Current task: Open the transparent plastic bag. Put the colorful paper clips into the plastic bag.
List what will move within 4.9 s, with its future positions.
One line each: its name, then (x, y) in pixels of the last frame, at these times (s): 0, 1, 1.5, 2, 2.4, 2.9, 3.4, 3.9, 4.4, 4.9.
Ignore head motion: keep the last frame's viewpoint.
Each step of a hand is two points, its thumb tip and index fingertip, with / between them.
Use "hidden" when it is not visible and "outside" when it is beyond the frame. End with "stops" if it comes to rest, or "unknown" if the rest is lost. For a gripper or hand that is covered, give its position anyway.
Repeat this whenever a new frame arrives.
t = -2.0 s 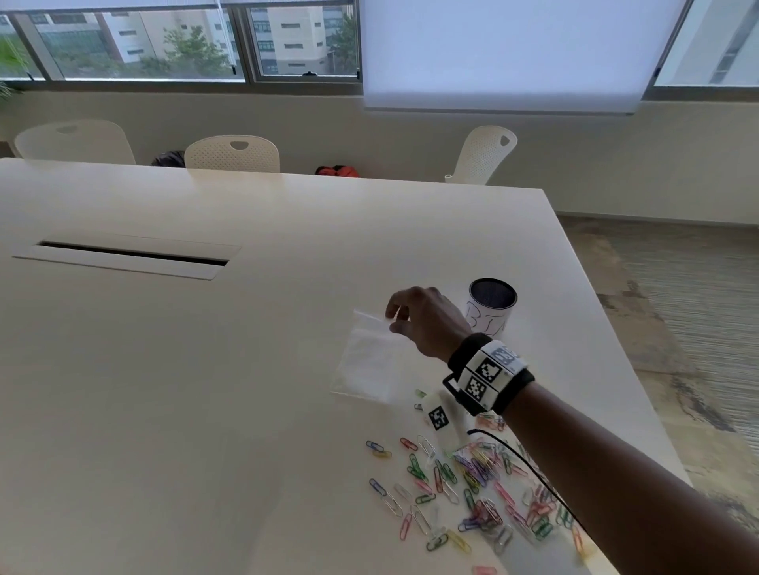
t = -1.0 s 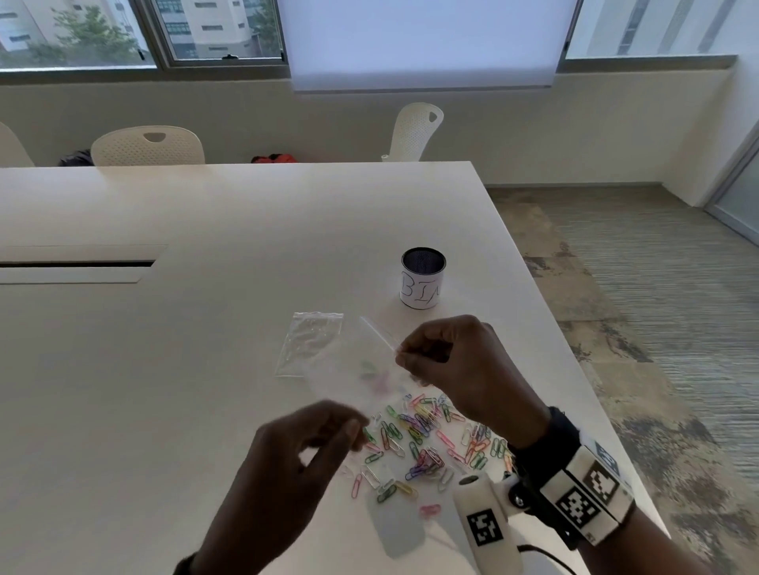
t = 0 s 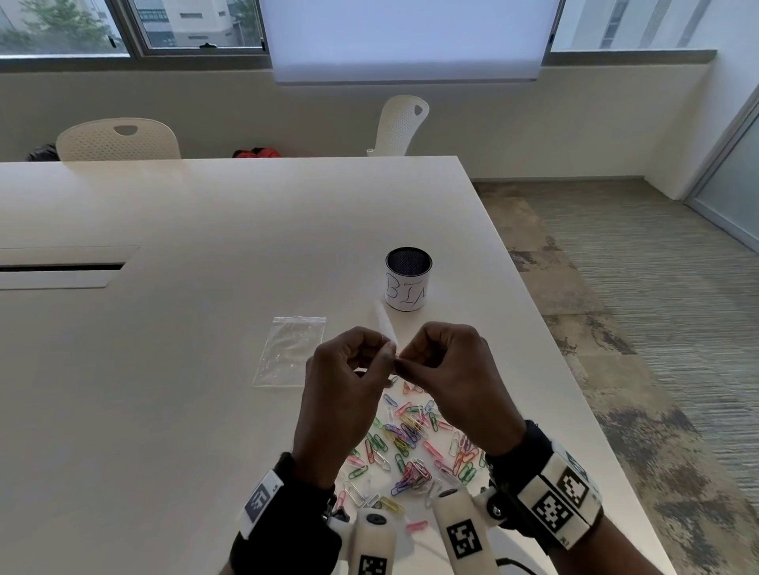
transparent plastic zip bag: (384, 336) (383, 328) (375, 334) (394, 350) (402, 357) (402, 349) (400, 347) (385, 375) (342, 384) (306, 403)
left hand: (389, 346)/(393, 349) (402, 354)/(407, 350) (403, 360)/(404, 363) (397, 355)/(398, 352) (388, 360)/(388, 351) (393, 363)/(389, 349) (386, 351)/(381, 339) (417, 425)/(399, 326) (363, 418)/(348, 351) (329, 439)/(314, 377)
right hand: (389, 361)/(403, 362) (405, 361)/(411, 366) (415, 363)/(418, 365) (404, 354)/(410, 361) (419, 357)/(428, 354) (421, 346)/(430, 349) (420, 353)/(433, 352) (402, 370)/(412, 367) (405, 352)/(410, 357) (352, 382)/(331, 379)

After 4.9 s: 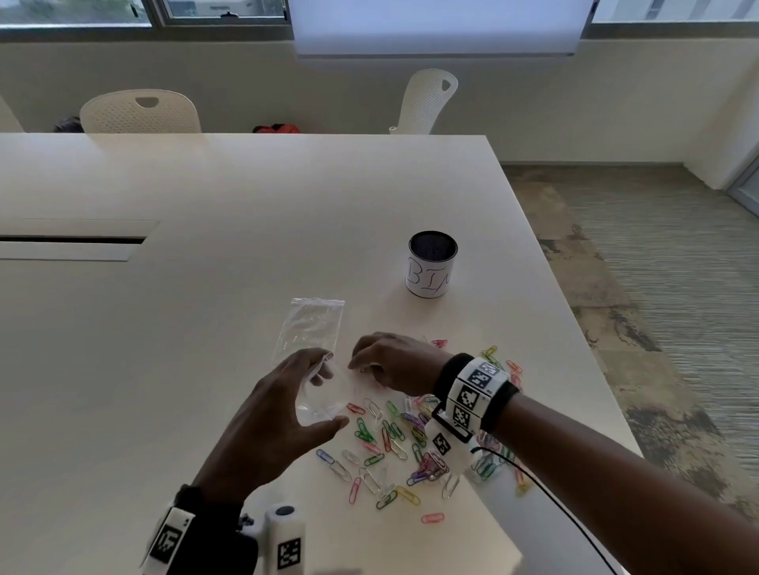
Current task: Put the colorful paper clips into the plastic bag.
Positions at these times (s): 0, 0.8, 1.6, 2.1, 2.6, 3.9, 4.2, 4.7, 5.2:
transparent plastic zip bag: (325, 389) (346, 385) (355, 382) (361, 376) stops
bunch of colorful paper clips: hidden (399, 390) (369, 370) hidden hidden hidden hidden hidden hidden
bunch of colorful paper clips: hidden hidden hidden hidden (424, 372) (379, 359) (370, 359) hidden hidden
left hand: (347, 426)/(334, 363) (370, 418)/(352, 357) (383, 403)/(364, 358) (385, 404)/(364, 351) stops
right hand: (370, 369)/(349, 364) (399, 391)/(403, 396) (369, 363)/(367, 356) (461, 326)/(446, 321) (417, 388)/(415, 360) (373, 364)/(375, 353) (377, 360)/(370, 350) (418, 344)/(394, 347) (420, 405)/(406, 380)

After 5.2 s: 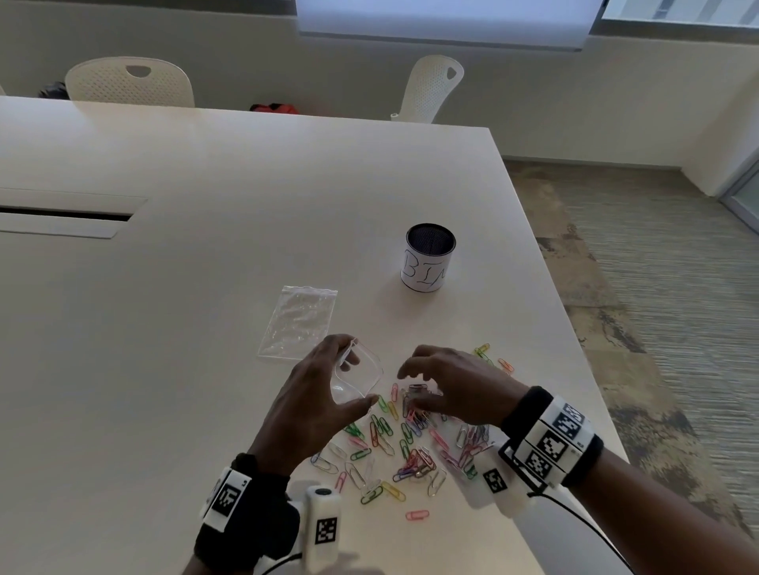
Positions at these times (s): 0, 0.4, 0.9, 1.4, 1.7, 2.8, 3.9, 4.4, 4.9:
bunch of colorful paper clips: (414, 395) (415, 396) (413, 396) (406, 367) (368, 356) hidden hidden hidden hidden
bunch of colorful paper clips: hidden hidden hidden hidden hidden (478, 363) (449, 377) (448, 373) (371, 358)
right hand: (411, 401)/(397, 375) (411, 411)/(398, 391) (409, 394)/(407, 398) (411, 372)/(406, 359) (369, 351)/(369, 338) (485, 357)/(482, 330) (451, 375)/(446, 373) (455, 373)/(449, 364) (377, 357)/(374, 346)

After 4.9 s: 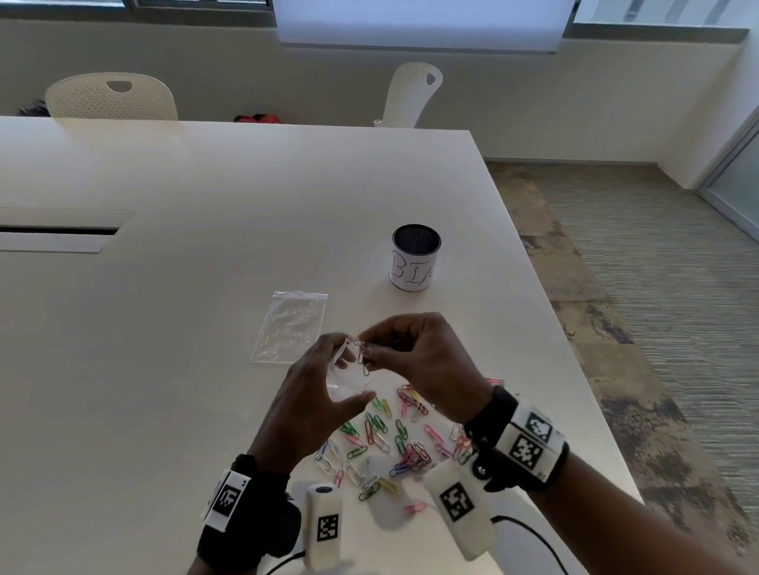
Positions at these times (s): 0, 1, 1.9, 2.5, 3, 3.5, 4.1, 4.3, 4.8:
bunch of colorful paper clips: hidden (486, 389) (457, 397) (438, 377) (348, 371) hidden hidden hidden hidden
bunch of colorful paper clips: hidden hidden hidden hidden hidden hidden (424, 386) (414, 390) (412, 399)
right hand: (368, 354)/(364, 344) (505, 392)/(506, 358) (458, 402)/(450, 395) (443, 377)/(441, 368) (348, 370)/(339, 358) (390, 344)/(384, 337) (406, 414)/(427, 363) (403, 418)/(408, 377) (420, 393)/(412, 395)

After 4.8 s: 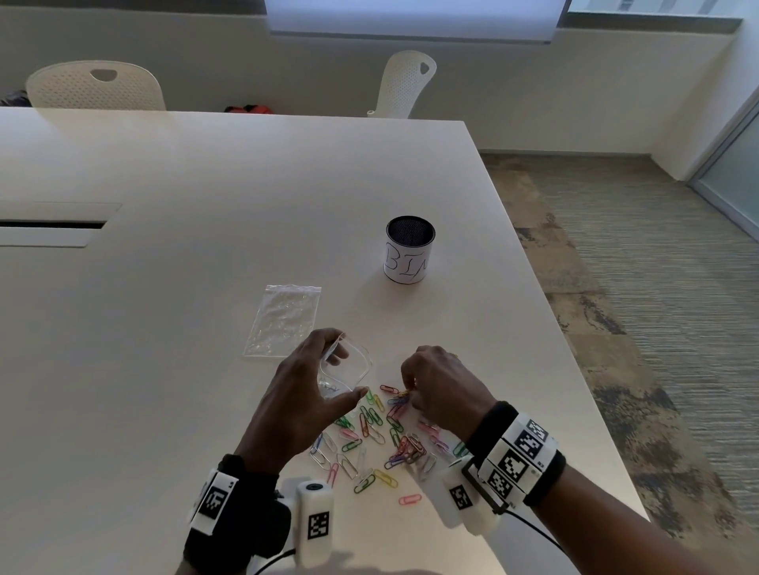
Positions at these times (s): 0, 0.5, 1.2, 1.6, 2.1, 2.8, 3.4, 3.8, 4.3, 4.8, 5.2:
transparent plastic zip bag: (344, 368) (343, 369) (337, 372) (338, 369) (338, 370) (332, 373) (331, 371) (337, 371) (328, 378) (325, 369) (319, 363)
bunch of colorful paper clips: (407, 391) (400, 364) (338, 350) hidden hidden hidden hidden hidden hidden hidden hidden
bunch of colorful paper clips: hidden hidden hidden hidden (448, 415) (418, 407) (423, 397) (390, 363) (326, 358) hidden hidden
left hand: (366, 395)/(345, 341) (366, 396)/(346, 342) (363, 396)/(345, 348) (362, 397)/(341, 345) (359, 401)/(341, 347) (353, 403)/(337, 351) (352, 399)/(335, 348) (356, 399)/(339, 347) (354, 395)/(340, 346) (345, 393)/(327, 345) (340, 390)/(323, 343)
right hand: (415, 385)/(407, 387) (410, 367)/(406, 362) (351, 349)/(341, 342) (437, 376)/(434, 355) (448, 468)/(455, 386) (407, 418)/(412, 388) (426, 398)/(421, 393) (394, 367)/(392, 359) (331, 361)/(326, 353) (440, 336)/(429, 333) (452, 369)/(430, 365)

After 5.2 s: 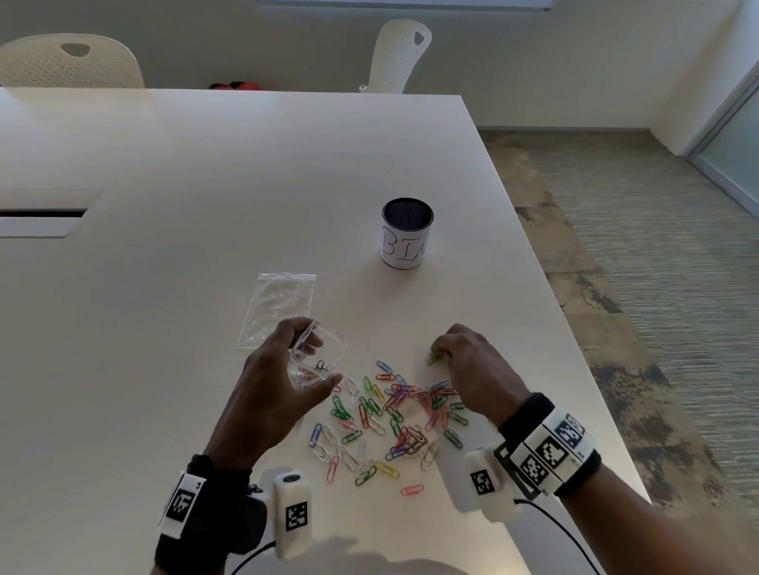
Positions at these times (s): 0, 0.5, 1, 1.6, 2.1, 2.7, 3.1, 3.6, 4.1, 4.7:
transparent plastic zip bag: (315, 356) (313, 356) (316, 360) (317, 360) (322, 362) (312, 373) (278, 360) (265, 363) (308, 364) (320, 364)
bunch of colorful paper clips: hidden (424, 393) (391, 388) (400, 385) (386, 349) (314, 355) hidden hidden hidden hidden
left hand: (338, 383)/(319, 335) (335, 382)/(316, 335) (338, 385)/(318, 336) (339, 386)/(319, 336) (342, 387)/(323, 337) (339, 387)/(323, 337) (307, 375)/(284, 330) (292, 376)/(268, 332) (330, 381)/(310, 335) (341, 385)/(322, 335)
right hand: (453, 356)/(430, 353) (434, 429)/(426, 371) (378, 423)/(379, 366) (402, 380)/(400, 388) (390, 355)/(388, 349) (312, 357)/(305, 350) (341, 346)/(332, 342) (331, 400)/(312, 400) (364, 431)/(355, 362) (374, 398)/(370, 399)

